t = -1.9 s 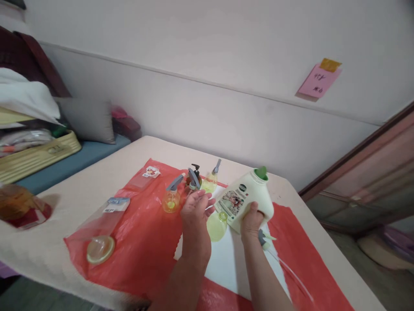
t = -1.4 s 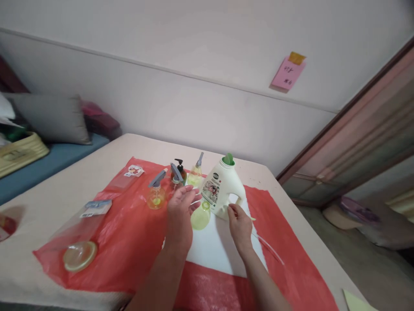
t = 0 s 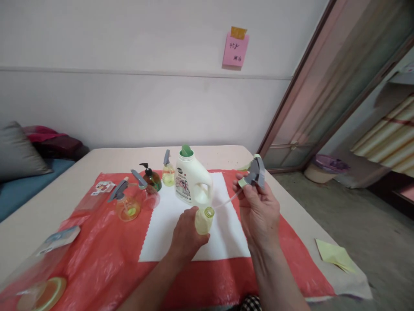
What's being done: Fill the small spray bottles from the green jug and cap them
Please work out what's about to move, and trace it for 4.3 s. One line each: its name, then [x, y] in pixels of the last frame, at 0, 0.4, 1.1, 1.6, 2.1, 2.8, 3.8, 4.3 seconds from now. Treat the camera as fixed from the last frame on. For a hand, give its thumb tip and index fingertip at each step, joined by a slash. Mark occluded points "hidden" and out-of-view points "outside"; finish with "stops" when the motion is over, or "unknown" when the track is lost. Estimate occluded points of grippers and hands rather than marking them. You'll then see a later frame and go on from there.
clear yellow spray bottle body: [204, 221] [201, 220] [198, 218] [196, 217] [194, 217] [201, 245] [197, 231] [198, 231]
grey and green trigger spray head: [254, 174] [207, 188] [195, 192] [197, 191] [198, 190] [218, 202] [207, 194] [203, 191]
left hand: [204, 234]/[198, 209] [203, 234]/[196, 208] [199, 232]/[191, 208] [200, 226]/[193, 209] [202, 226]/[194, 209] [210, 262]/[211, 227] [208, 243]/[203, 219] [207, 235]/[201, 217]
right hand: [244, 182]/[246, 175] [207, 200]/[207, 190] [197, 205]/[198, 195] [195, 202]/[195, 193] [190, 201]/[191, 195] [214, 206]/[206, 189] [203, 207]/[205, 183] [197, 203]/[203, 186]

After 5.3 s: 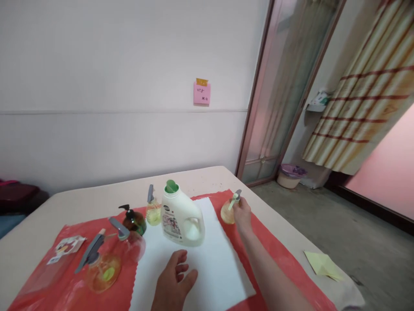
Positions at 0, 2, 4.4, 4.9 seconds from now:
clear yellow spray bottle body: [228, 213] [219, 205] stops
grey and green trigger spray head: [236, 197] [222, 190] stops
clear pink spray bottle body: [133, 248] [177, 249] hidden [165, 260]
grey and green trigger spray head: [119, 229] [187, 212] [222, 225] [221, 232]
left hand: [194, 265]/[187, 254] [168, 274]/[163, 246] unknown
right hand: [230, 195]/[232, 194] [173, 226]/[176, 219] [218, 217]/[220, 222] [181, 213]/[183, 209]

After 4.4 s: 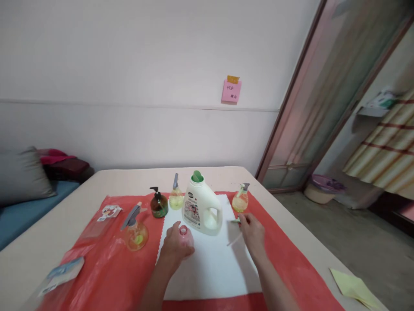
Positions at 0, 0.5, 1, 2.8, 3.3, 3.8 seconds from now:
pale green detergent jug: [201, 206] [201, 204] [233, 209] [248, 228] stops
clear pink spray bottle body: hidden [186, 238] [180, 244] stops
right hand: [238, 213]/[238, 218] [203, 202]/[204, 199] [224, 199]/[231, 202] [234, 237]/[234, 226] [235, 238]/[238, 230] [233, 237]/[235, 226]

